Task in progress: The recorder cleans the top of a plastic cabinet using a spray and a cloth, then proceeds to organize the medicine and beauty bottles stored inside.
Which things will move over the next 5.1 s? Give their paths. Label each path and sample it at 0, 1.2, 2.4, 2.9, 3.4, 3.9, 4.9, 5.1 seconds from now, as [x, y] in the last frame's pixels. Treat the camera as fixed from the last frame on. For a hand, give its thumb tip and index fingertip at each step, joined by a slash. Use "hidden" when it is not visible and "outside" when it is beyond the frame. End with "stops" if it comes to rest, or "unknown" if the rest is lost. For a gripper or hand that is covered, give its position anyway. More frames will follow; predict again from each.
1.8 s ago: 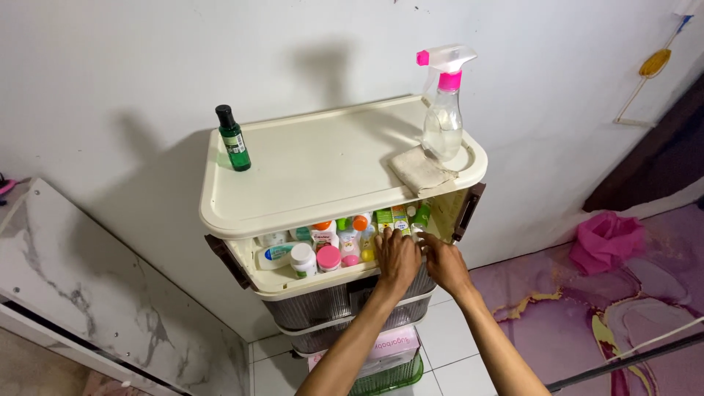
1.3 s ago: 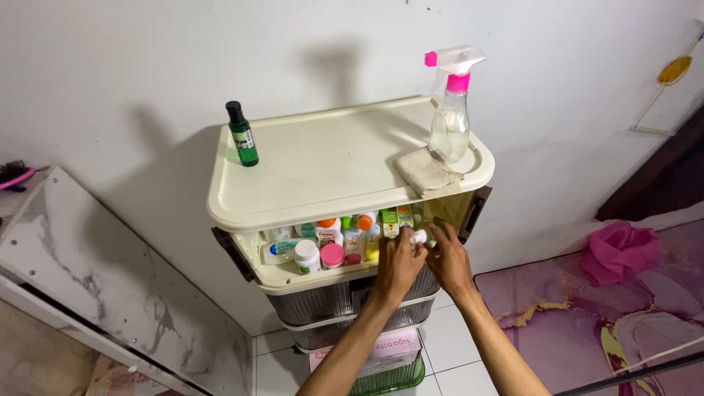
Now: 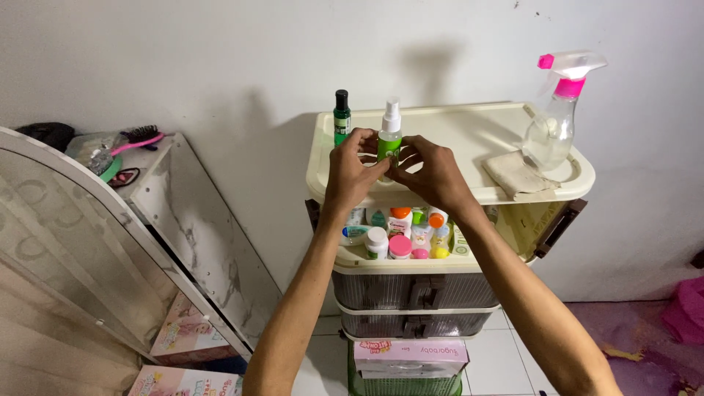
small white spray bottle with green label: [389, 136] [367, 113] stops
slim clear bottle with lilac label: hidden hidden hidden hidden [485, 229] [471, 239] [407, 129] [402, 123]
left hand: [393, 157]/[381, 138] [361, 136]/[342, 112] [492, 225]/[493, 218] [496, 224]/[498, 217] [490, 235]/[487, 222] [475, 245]/[470, 227] [380, 140]/[364, 127] [353, 136]/[325, 104]
right hand: [393, 169]/[397, 143] [382, 131]/[399, 99] [508, 245]/[503, 231] [511, 250]/[509, 232] [499, 255]/[508, 229] [472, 260]/[483, 239] [406, 152]/[411, 137] [401, 148]/[407, 134]

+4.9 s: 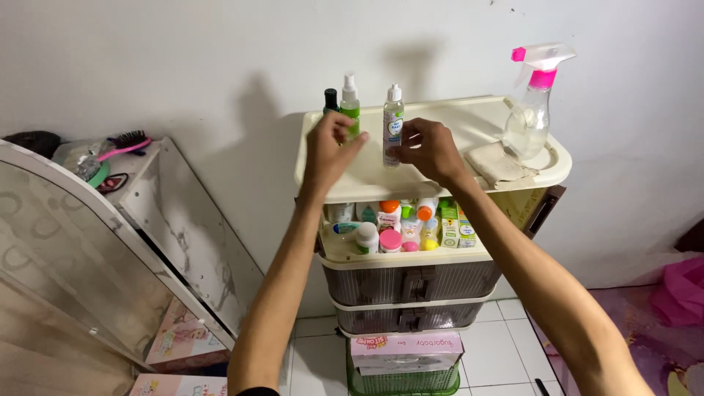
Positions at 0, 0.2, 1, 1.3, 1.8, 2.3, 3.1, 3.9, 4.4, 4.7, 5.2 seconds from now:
slim clear bottle with lilac label: [393, 126] [388, 120] [378, 108] stops
green-capped oil bottle: hidden hidden hidden hidden hidden hidden hidden [448, 225] [435, 232] [432, 197] [413, 120]
left hand: [367, 137]/[351, 125] [341, 134]/[312, 104] [344, 141]/[337, 125] [346, 138]/[338, 127] [458, 228]/[451, 218] [457, 192]/[454, 188] [471, 186]/[466, 175] [452, 234]/[438, 217] [433, 247]/[429, 222] [426, 207]/[425, 173] [400, 165]/[388, 159]
right hand: [392, 149]/[397, 133] [387, 144]/[393, 131] [376, 129]/[385, 109] [427, 141]/[434, 115] [484, 234]/[482, 228] [480, 225]/[479, 215] [477, 222]/[477, 213] [457, 245]/[468, 221] [433, 264]/[435, 238] [431, 230]/[429, 201] [410, 146]/[417, 127]

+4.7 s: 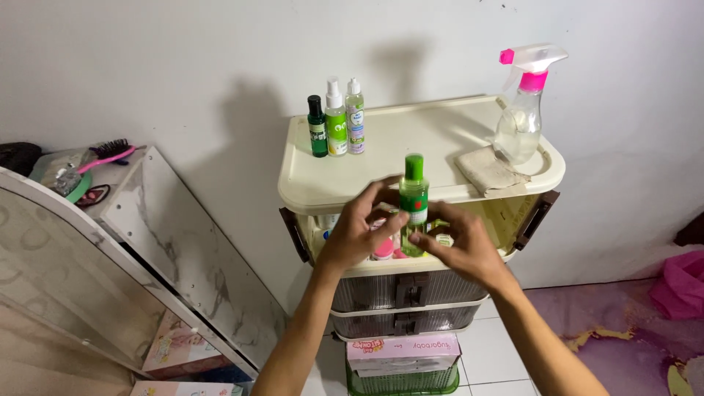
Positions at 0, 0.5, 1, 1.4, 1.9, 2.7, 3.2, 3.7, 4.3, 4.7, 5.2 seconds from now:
green-capped oil bottle: [414, 206] [396, 124] [383, 111] [381, 110] [374, 115] stops
green and yellow My Baby box: [461, 231] [461, 231] [461, 231] [461, 231] [461, 231] [461, 231] [461, 231] [468, 226] [491, 258] [449, 214] [406, 131]
left hand: [406, 217]/[405, 180] [384, 170]/[372, 164] [390, 172]/[366, 182] [389, 175]/[367, 183] [384, 185]/[380, 176] [425, 217]/[415, 202] [420, 216]/[415, 204] [444, 237]/[446, 231] [466, 261]/[470, 233] [444, 234]/[434, 210] [400, 169]/[395, 158]
right hand: [414, 239]/[413, 208] [393, 151]/[400, 130] [381, 137]/[389, 120] [378, 136]/[387, 118] [419, 164]/[424, 145] [446, 231]/[446, 218] [447, 240]/[455, 221] [460, 245]/[463, 221] [473, 257]/[490, 237] [451, 236]/[452, 194] [402, 144]/[410, 125]

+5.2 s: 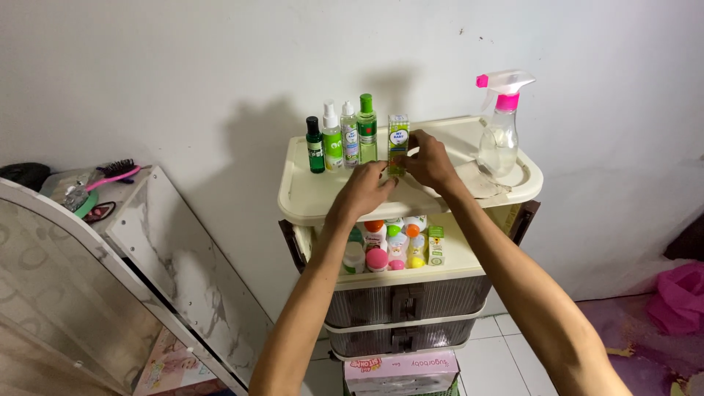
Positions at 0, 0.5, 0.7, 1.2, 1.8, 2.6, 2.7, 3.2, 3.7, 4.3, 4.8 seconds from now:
white and green cream box: [436, 245] [436, 245] [436, 245] [436, 245] [436, 245] [453, 246] [450, 251] [436, 269] [435, 182] [413, 141] [408, 136]
left hand: [395, 181]/[390, 171] [399, 180]/[391, 167] [397, 177]/[389, 163] [427, 258]/[424, 251] [445, 260]/[434, 246] [442, 253]/[437, 232] [440, 251]/[433, 231] [434, 284]/[436, 266] [421, 205]/[415, 192] [411, 176]/[400, 168] [413, 177]/[401, 168]
right hand: [396, 158]/[403, 141] [390, 151]/[394, 132] [391, 150]/[404, 124] [439, 248]/[433, 245] [453, 263]/[451, 249] [465, 256]/[469, 234] [464, 256]/[465, 236] [452, 270]/[452, 251] [445, 210]/[443, 179] [414, 157]/[419, 139] [411, 152]/[423, 129]

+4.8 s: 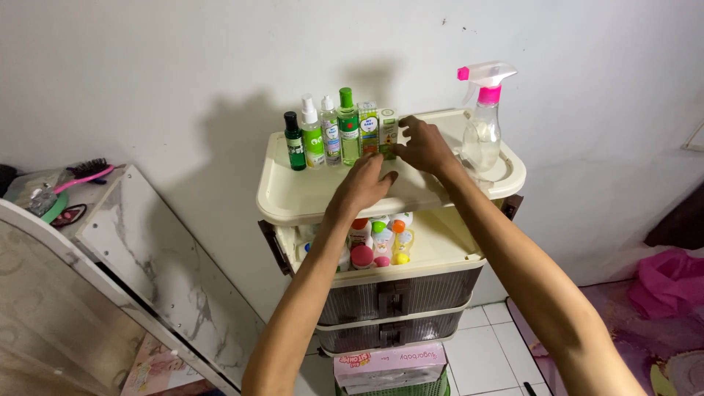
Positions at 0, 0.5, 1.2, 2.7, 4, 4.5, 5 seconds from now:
clear trigger spray bottle with pink nozzle: [482, 128] [482, 128] [467, 109] [463, 115] stops
folded beige cloth: [456, 182] [456, 182] [493, 152] [490, 178] stops
small yellow bottle: [403, 250] [403, 250] [403, 250] [403, 250] [431, 248] [431, 173] [408, 155]
left hand: [395, 175]/[383, 166] [458, 206]/[459, 183] [470, 154]/[472, 143] [412, 254]/[406, 246] [431, 255]/[426, 240] [431, 186]/[422, 165] [402, 172]/[396, 155]
right hand: [392, 150]/[404, 126] [466, 148]/[502, 129] [470, 136]/[476, 113] [440, 260]/[436, 249] [434, 263]/[432, 244] [430, 193]/[432, 167] [408, 169]/[412, 162]

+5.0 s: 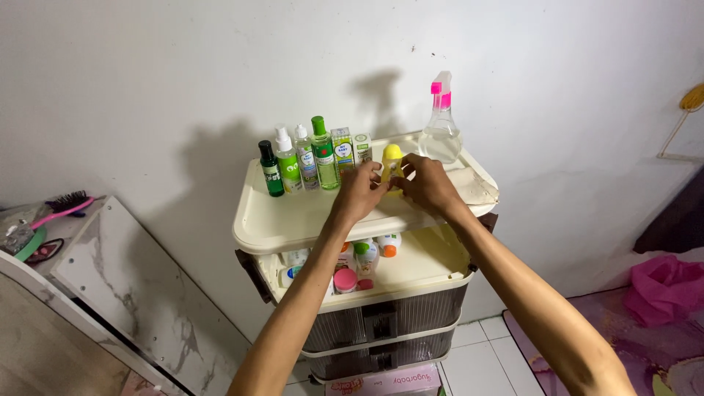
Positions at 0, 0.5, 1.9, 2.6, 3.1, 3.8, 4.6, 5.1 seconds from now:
small yellow bottle: [392, 167] [383, 153] [388, 157] stops
small clear bottle with pink cap: [366, 272] [366, 272] hidden hidden hidden [398, 264] [410, 267] [420, 240]
left hand: [388, 184]/[382, 168] [388, 190]/[383, 179] [397, 262]/[396, 248] [393, 267]/[391, 252] [371, 281]/[374, 275] [390, 284]/[390, 286] [404, 278]/[402, 260] [419, 247]/[413, 234]
right hand: [392, 182]/[397, 174] [385, 165]/[392, 155] [401, 259]/[401, 229] [407, 265]/[403, 238] [387, 283]/[369, 269] [411, 277]/[397, 261] [406, 275]/[410, 258] [435, 257]/[436, 231]

